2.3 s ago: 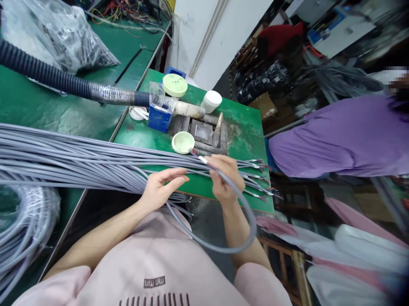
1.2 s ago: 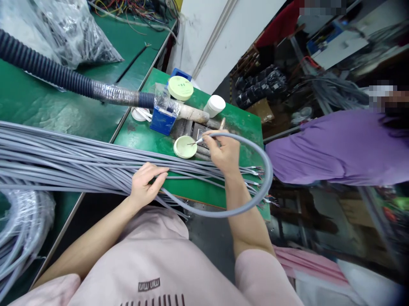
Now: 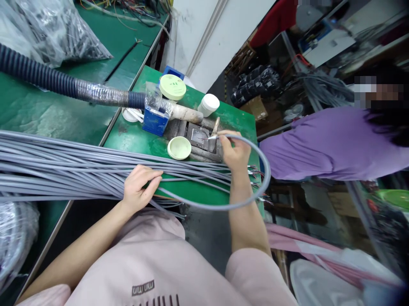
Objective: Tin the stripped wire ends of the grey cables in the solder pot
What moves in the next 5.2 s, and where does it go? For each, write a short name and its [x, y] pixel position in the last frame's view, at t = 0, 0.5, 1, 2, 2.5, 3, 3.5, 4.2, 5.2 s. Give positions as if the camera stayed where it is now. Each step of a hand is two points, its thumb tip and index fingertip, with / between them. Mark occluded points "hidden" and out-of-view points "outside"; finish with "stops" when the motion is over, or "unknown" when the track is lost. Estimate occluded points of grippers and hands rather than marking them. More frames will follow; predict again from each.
grey cable with stripped wire ends: [236, 205] [224, 256] [219, 261] [217, 261] [216, 260] [224, 252] hidden hidden hidden
grey cable with stripped wire ends: hidden [221, 188] [221, 188] [221, 188] [221, 188] [221, 188] [204, 191] [239, 231] [219, 257]
left hand: [159, 179]/[164, 175] [202, 205]/[203, 200] [203, 209]/[200, 208] [205, 205]/[202, 214] [205, 203]/[198, 211] [191, 193]/[191, 188] [193, 193]/[192, 194] [194, 210]/[193, 209] [199, 193]/[194, 187]
right hand: [222, 137]/[216, 136] [205, 220]/[202, 220] [203, 226]/[202, 226] [206, 233]/[204, 230] [205, 232]/[202, 229] [236, 233]/[226, 221] [205, 207]/[197, 191] [303, 230]/[286, 216] [208, 210]/[195, 205]

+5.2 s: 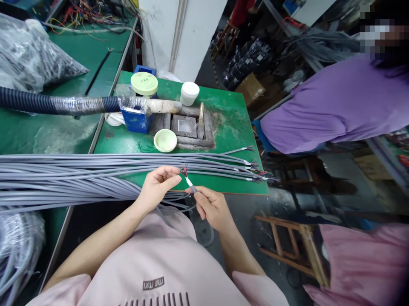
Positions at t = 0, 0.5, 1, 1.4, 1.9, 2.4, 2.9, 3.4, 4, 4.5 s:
grey cable with stripped wire ends: [212, 234] [211, 235] [210, 235] [212, 232] [208, 232] [209, 232] [216, 228] [211, 215] [200, 191] [198, 188]
left hand: [181, 177]/[178, 173] [178, 174]/[177, 171] [179, 167]/[177, 170] [176, 168]/[172, 165] [178, 165]/[176, 167] [178, 169]/[175, 170] [185, 188]/[187, 186] [179, 171]/[178, 173] [162, 176]/[166, 170] [160, 175]/[164, 170]
right hand: [195, 192]/[184, 191] [193, 190]/[182, 191] [191, 194]/[180, 195] [192, 187]/[183, 190] [189, 190]/[179, 192] [189, 188]/[180, 189] [186, 177]/[185, 183] [186, 167]/[186, 172] [165, 136]/[168, 140] [164, 138]/[167, 139]

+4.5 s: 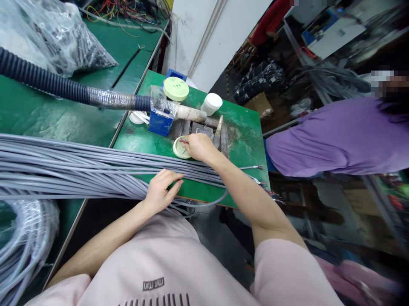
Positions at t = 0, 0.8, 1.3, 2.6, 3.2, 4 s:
grey cable with stripped wire ends: [216, 201] [220, 192] [226, 191] [232, 218] [229, 236] [212, 235]
left hand: [181, 182]/[186, 178] [174, 179]/[179, 176] [174, 179]/[179, 176] [199, 181]/[195, 167] [205, 184]/[203, 177] [205, 194]/[205, 193]
right hand: [186, 144]/[187, 145] [209, 132]/[211, 131] [213, 130]/[215, 133] [199, 165]/[205, 175] [213, 188]/[209, 166] [208, 164]/[204, 171]

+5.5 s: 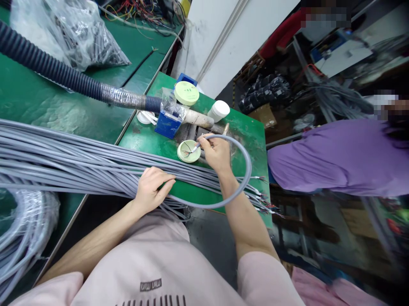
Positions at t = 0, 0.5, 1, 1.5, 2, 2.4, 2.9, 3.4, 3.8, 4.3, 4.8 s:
grey cable with stripped wire ends: [229, 200] [242, 191] [231, 171] [227, 169] [239, 233] [232, 250] [230, 253] [231, 254] [231, 258] [231, 264] [209, 233]
left hand: [173, 181]/[177, 179] [171, 181]/[176, 179] [172, 181]/[176, 179] [172, 180]/[176, 178] [199, 190]/[203, 184] [210, 195]/[208, 194] [205, 190]/[204, 198] [202, 190]/[201, 199] [199, 189]/[200, 200] [202, 193]/[205, 202] [198, 194]/[200, 187]
right hand: [201, 137]/[197, 144] [230, 130]/[224, 134] [231, 125]/[226, 132] [226, 125]/[222, 131] [238, 176]/[229, 172] [226, 193]/[220, 189] [221, 197]/[216, 192] [220, 200]/[216, 195] [219, 207]/[214, 203] [219, 215]/[216, 211] [248, 255]/[240, 241]

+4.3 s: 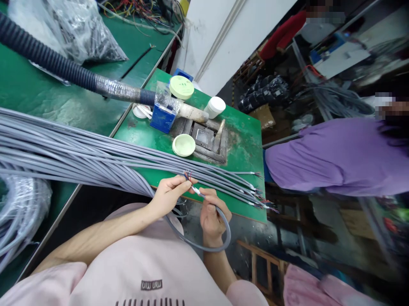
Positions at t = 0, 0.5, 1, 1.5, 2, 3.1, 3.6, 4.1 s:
grey cable with stripped wire ends: [219, 248] [203, 226] hidden hidden hidden hidden hidden hidden
grey cable with stripped wire ends: hidden [222, 189] [212, 194] [206, 234] [200, 233] [202, 233] [198, 196] [195, 166]
left hand: [193, 182]/[196, 192] [191, 186]/[194, 180] [202, 191]/[199, 192] [200, 193]/[200, 187] [207, 187]/[202, 187] [205, 175]/[198, 178] [198, 182]/[201, 167] [188, 171]/[191, 173]
right hand: [210, 204]/[206, 199] [241, 248]/[233, 234] [228, 200]/[214, 192] [208, 208]/[197, 199] [205, 201]/[195, 198] [204, 195]/[195, 195] unknown

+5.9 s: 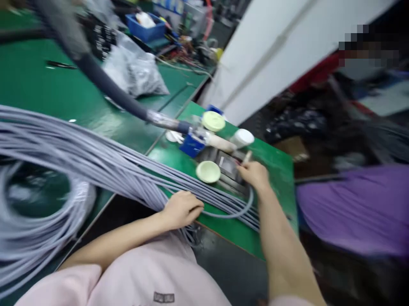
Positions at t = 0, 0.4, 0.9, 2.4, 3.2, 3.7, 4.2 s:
grey cable with stripped wire ends: [235, 215] [231, 216] [234, 216] [238, 255] [232, 262] [233, 262] [221, 261]
left hand: [204, 209]/[204, 210] [204, 208]/[205, 208] [204, 209]/[204, 208] [225, 205]/[222, 197] [227, 207]/[233, 212] [240, 233]/[239, 239] [227, 233]/[226, 231]
right hand: [237, 166]/[239, 166] [239, 167]/[238, 169] [240, 166]/[239, 169] [229, 197]/[229, 207] [224, 213]/[218, 223] [240, 217]/[228, 210] [257, 202]/[254, 203]

